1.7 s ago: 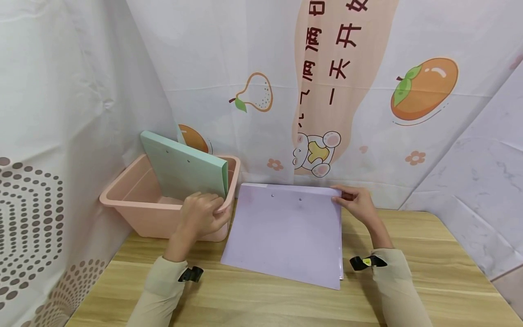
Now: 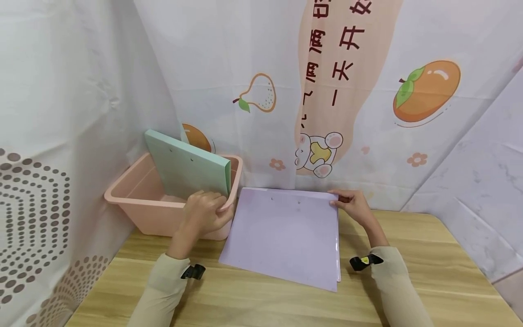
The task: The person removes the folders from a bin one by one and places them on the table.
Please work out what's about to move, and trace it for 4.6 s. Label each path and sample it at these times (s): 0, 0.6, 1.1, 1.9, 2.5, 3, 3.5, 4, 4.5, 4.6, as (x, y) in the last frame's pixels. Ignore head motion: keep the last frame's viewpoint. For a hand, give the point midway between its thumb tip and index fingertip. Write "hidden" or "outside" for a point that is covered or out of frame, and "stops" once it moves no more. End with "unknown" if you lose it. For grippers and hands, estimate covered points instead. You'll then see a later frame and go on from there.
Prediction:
right hand: (331, 199) (327, 195) (326, 198) (324, 200) (322, 202) (322, 205) (322, 207) stops

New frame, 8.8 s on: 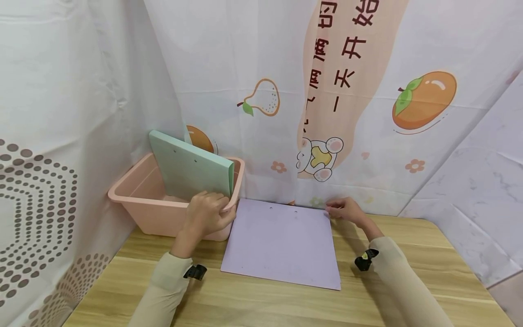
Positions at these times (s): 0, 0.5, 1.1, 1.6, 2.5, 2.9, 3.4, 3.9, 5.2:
right hand: (327, 209) (325, 202) (317, 182) (300, 169) (264, 162) (249, 166) (235, 160) (225, 158) (225, 164)

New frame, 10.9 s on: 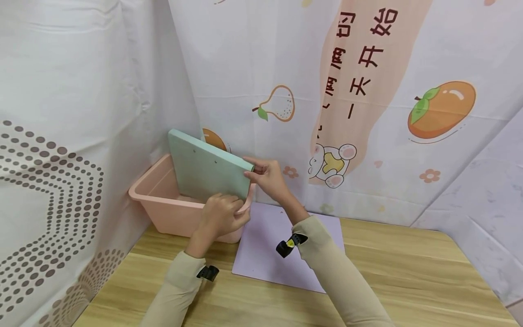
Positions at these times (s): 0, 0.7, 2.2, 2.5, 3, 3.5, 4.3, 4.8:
mint green folder: (211, 170) (219, 155) (238, 140) (242, 138) (256, 133) (268, 151) (278, 167) (295, 176)
right hand: (240, 167) (260, 153) (294, 155) (298, 154) (313, 151) (333, 157) (345, 172) (363, 180)

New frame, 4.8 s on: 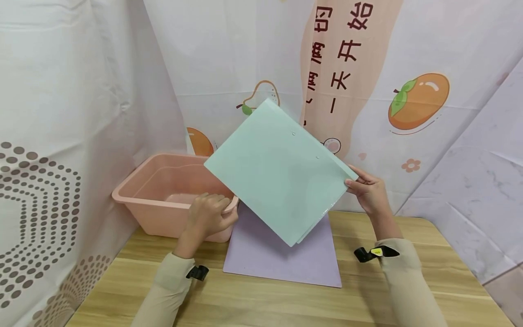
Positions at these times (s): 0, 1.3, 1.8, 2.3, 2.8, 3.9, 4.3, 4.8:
mint green folder: (281, 173) (312, 203) (322, 224) (320, 229) (319, 230) (336, 234) (346, 235) (350, 237)
right hand: (347, 174) (379, 190) (380, 197) (375, 198) (373, 198) (383, 196) (392, 196) (401, 199)

